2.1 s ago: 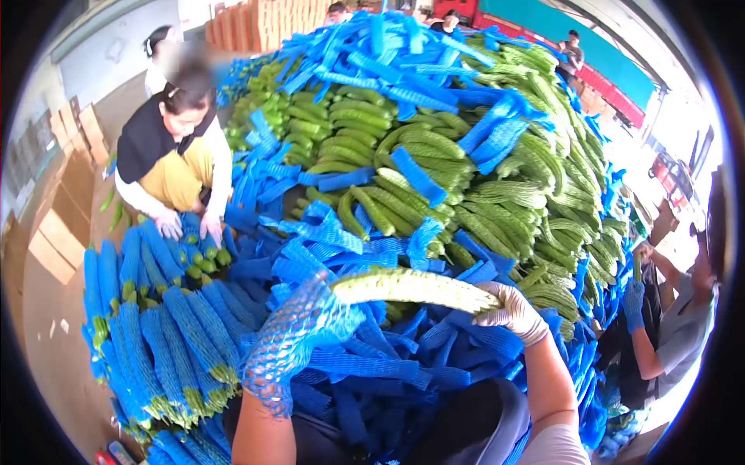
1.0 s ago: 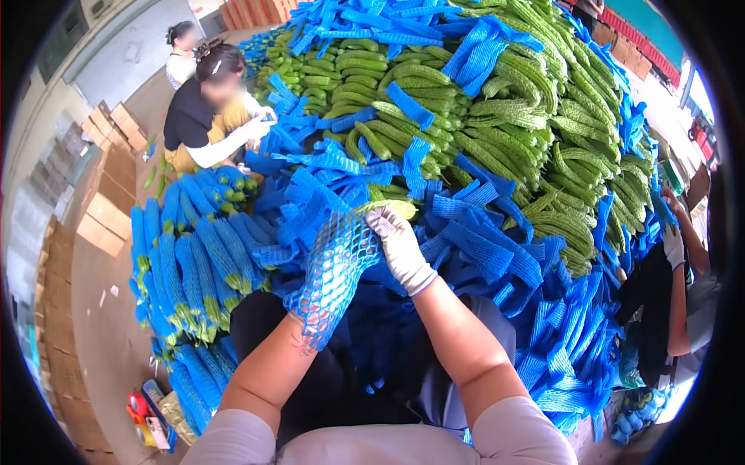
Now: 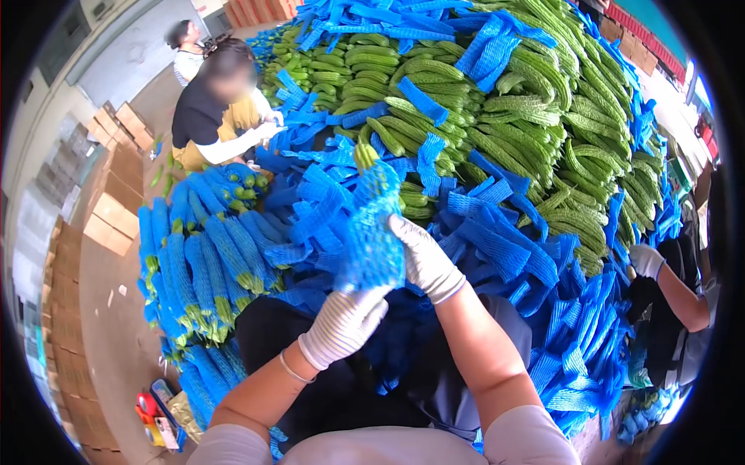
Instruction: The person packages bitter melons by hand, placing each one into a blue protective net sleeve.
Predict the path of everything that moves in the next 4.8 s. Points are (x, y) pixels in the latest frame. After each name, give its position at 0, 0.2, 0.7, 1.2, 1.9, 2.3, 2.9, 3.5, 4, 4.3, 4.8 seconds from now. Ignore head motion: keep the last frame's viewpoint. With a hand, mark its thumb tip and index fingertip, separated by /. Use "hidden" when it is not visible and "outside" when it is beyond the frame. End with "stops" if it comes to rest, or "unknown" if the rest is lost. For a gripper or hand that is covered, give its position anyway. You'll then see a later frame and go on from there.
green bitter melon: (375, 221) (378, 223) (353, 241) (356, 225) (158, 345) (205, 417) (201, 388) (198, 376) (211, 379) stops
blue foam net sleeve: (375, 230) (381, 234) (357, 248) (361, 233) (155, 342) (207, 419) (203, 390) (200, 379) (212, 382) stops
left hand: (383, 308)/(388, 283) (348, 258)/(350, 240) (310, 197)/(297, 188) (265, 200)/(276, 195) (127, 320)/(140, 311) (191, 396)/(188, 394) (208, 388)/(186, 380) (208, 344)/(194, 329) (237, 348)/(225, 332) (243, 347)/(233, 332) (243, 351)/(235, 338)
right hand: (394, 217)/(376, 215) (389, 240)/(375, 218) (399, 255)/(359, 243) (397, 246)/(367, 225) (372, 321)/(369, 307) (336, 339)/(333, 344) (337, 349)/(331, 355) (331, 351)/(321, 358) (335, 352)/(320, 358) (340, 347)/(325, 353) (338, 342)/(320, 357)

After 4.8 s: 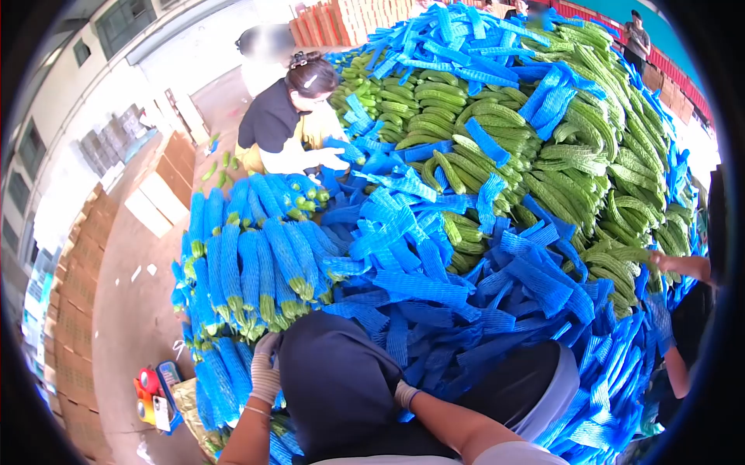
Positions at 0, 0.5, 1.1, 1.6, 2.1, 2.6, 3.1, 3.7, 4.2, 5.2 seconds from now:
blue foam net sleeve: (419, 287) (419, 287) (408, 284) (418, 251) (438, 233) (441, 251) (448, 233) (430, 238) (379, 237) (399, 257)
left hand: (283, 350)/(279, 336) (249, 323)/(246, 310) (381, 240)/(378, 215) (382, 228)/(388, 228) (435, 234)/(439, 240) (442, 246)/(446, 236) (418, 237)/(423, 234) (414, 239)/(428, 230) (382, 213)/(394, 201) (430, 224)/(432, 211)
right hand: (381, 358)/(357, 371) (373, 366)/(358, 382) (419, 293)/(421, 275) (449, 260)/(449, 248) (443, 243)/(435, 227) (440, 259)/(440, 251) (425, 261)/(428, 256) (409, 269)/(403, 264) (406, 257)/(396, 260) (556, 207)/(544, 229)

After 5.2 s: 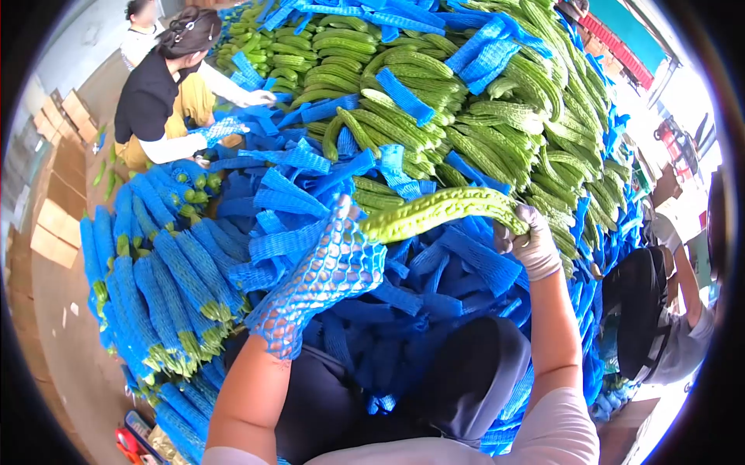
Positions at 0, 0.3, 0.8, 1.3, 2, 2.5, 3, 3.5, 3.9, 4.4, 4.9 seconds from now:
blue foam net sleeve: (320, 277) (338, 296) (348, 302) (400, 256) (386, 270) (391, 304) (349, 307) (174, 457) (227, 424) (230, 395) hidden
green bitter melon: (440, 207) (417, 196) (376, 236) (404, 256) (376, 252) (383, 291) (347, 295) (170, 454) (224, 422) (227, 392) hidden
left hand: (357, 237)/(357, 217) (379, 251)/(382, 245) (390, 277)/(393, 261) (400, 319)/(398, 290) (364, 271)/(356, 253) (343, 276)/(340, 267) (356, 282)/(365, 263) (149, 438)/(154, 435) (219, 403)/(214, 396) (237, 386)/(226, 370) (273, 344)/(272, 311)
right hand: (521, 201)/(502, 223) (476, 212)/(430, 210) (406, 243)/(403, 247) (446, 199)/(448, 195) (376, 303)/(375, 258) (385, 315)/(370, 278) (386, 319)/(364, 280) (412, 258)/(396, 240) (382, 286)/(376, 271) (352, 318)/(335, 288) (394, 279)/(389, 261)

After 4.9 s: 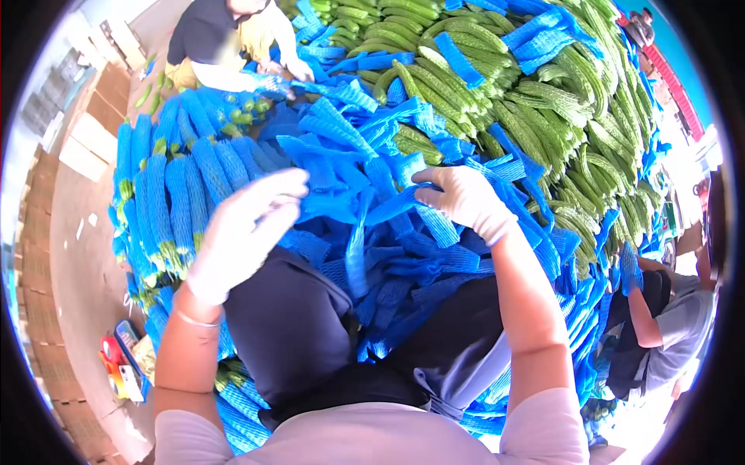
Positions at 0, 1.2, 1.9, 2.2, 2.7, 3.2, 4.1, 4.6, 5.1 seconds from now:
blue foam net sleeve: (428, 207) (427, 194) (407, 189) (418, 182) (437, 171) (416, 161) (354, 181) (340, 181) (347, 183)
left hand: (292, 212)/(300, 181) (433, 174)/(426, 179) (382, 144)/(382, 163) (451, 246)/(468, 219) (395, 186)/(403, 172) (393, 184)/(407, 162) (386, 157)/(393, 135) (370, 145)/(377, 131) (377, 140)/(386, 132)
right hand: (420, 197)/(419, 183) (424, 204)/(420, 164) (435, 187)/(429, 181) (431, 186)/(431, 181) (417, 191)/(415, 187) (393, 222)/(395, 210) (374, 231)/(366, 239) (423, 166)/(424, 150) (421, 157)/(426, 155)

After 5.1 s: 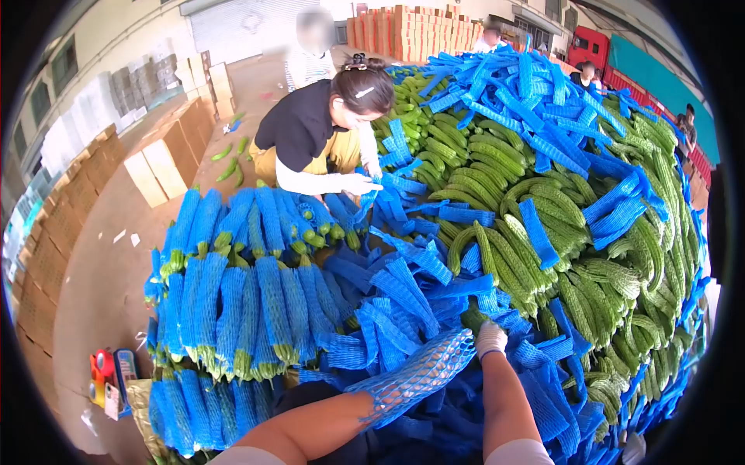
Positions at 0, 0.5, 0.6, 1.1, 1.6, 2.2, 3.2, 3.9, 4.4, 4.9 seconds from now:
blue foam net sleeve: (413, 378) (398, 377) (394, 381) (397, 426) (424, 425) (434, 413) (437, 401) (164, 442) (166, 411) hidden
green bitter melon: (475, 317) (540, 368) (538, 395) (550, 420) (526, 380) (461, 380) (430, 401) (169, 444) (168, 413) hidden
left hand: (454, 347)/(463, 334) (456, 337)/(473, 331) (451, 352)/(470, 342) (459, 435)/(485, 407) (483, 406)/(498, 392) (451, 381)/(467, 375) (445, 384)/(461, 381) (167, 441)/(162, 426) (170, 412)/(157, 395) (229, 368)/(232, 343)
right hand: (480, 332)/(485, 329) (589, 405)/(600, 376) (590, 434)/(605, 399) (654, 404)/(641, 361) (538, 377)/(521, 364) (504, 382)/(499, 384) (539, 417)/(500, 386) (496, 394)/(491, 377) (472, 404)/(472, 394) (396, 402)/(407, 385)

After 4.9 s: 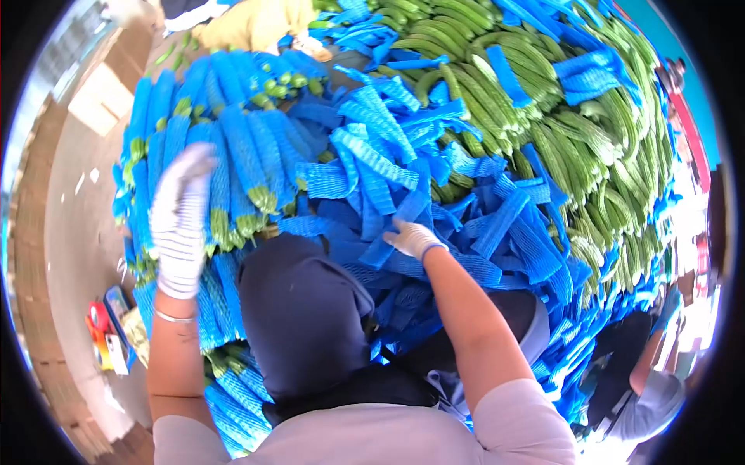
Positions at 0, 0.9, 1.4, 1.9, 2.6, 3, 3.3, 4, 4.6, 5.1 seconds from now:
blue foam net sleeve: (396, 230) (492, 206) (491, 174) (471, 181) (437, 172) (407, 168) (408, 170) (411, 172) (444, 217) (513, 174)
green bitter melon: hidden hidden hidden hidden hidden (478, 97) (479, 98) (514, 195) (482, 163) (500, 176)
left hand: (202, 182)/(204, 149) (488, 198)/(488, 199) (514, 241)/(532, 228) (460, 192)/(466, 196) (468, 161)/(482, 139) (443, 153)/(453, 138) (447, 155)/(455, 142) (461, 175)/(469, 162) (468, 172)/(489, 184) (503, 223)/(491, 183)
right hand: (385, 236)/(392, 219) (493, 206)/(477, 177) (493, 189)/(489, 184) (492, 202)/(486, 201) (426, 256)/(421, 248) (479, 133)/(498, 121) (491, 123)/(507, 113) (563, 241)/(554, 213) (510, 183)/(501, 183) (530, 177)/(514, 174)

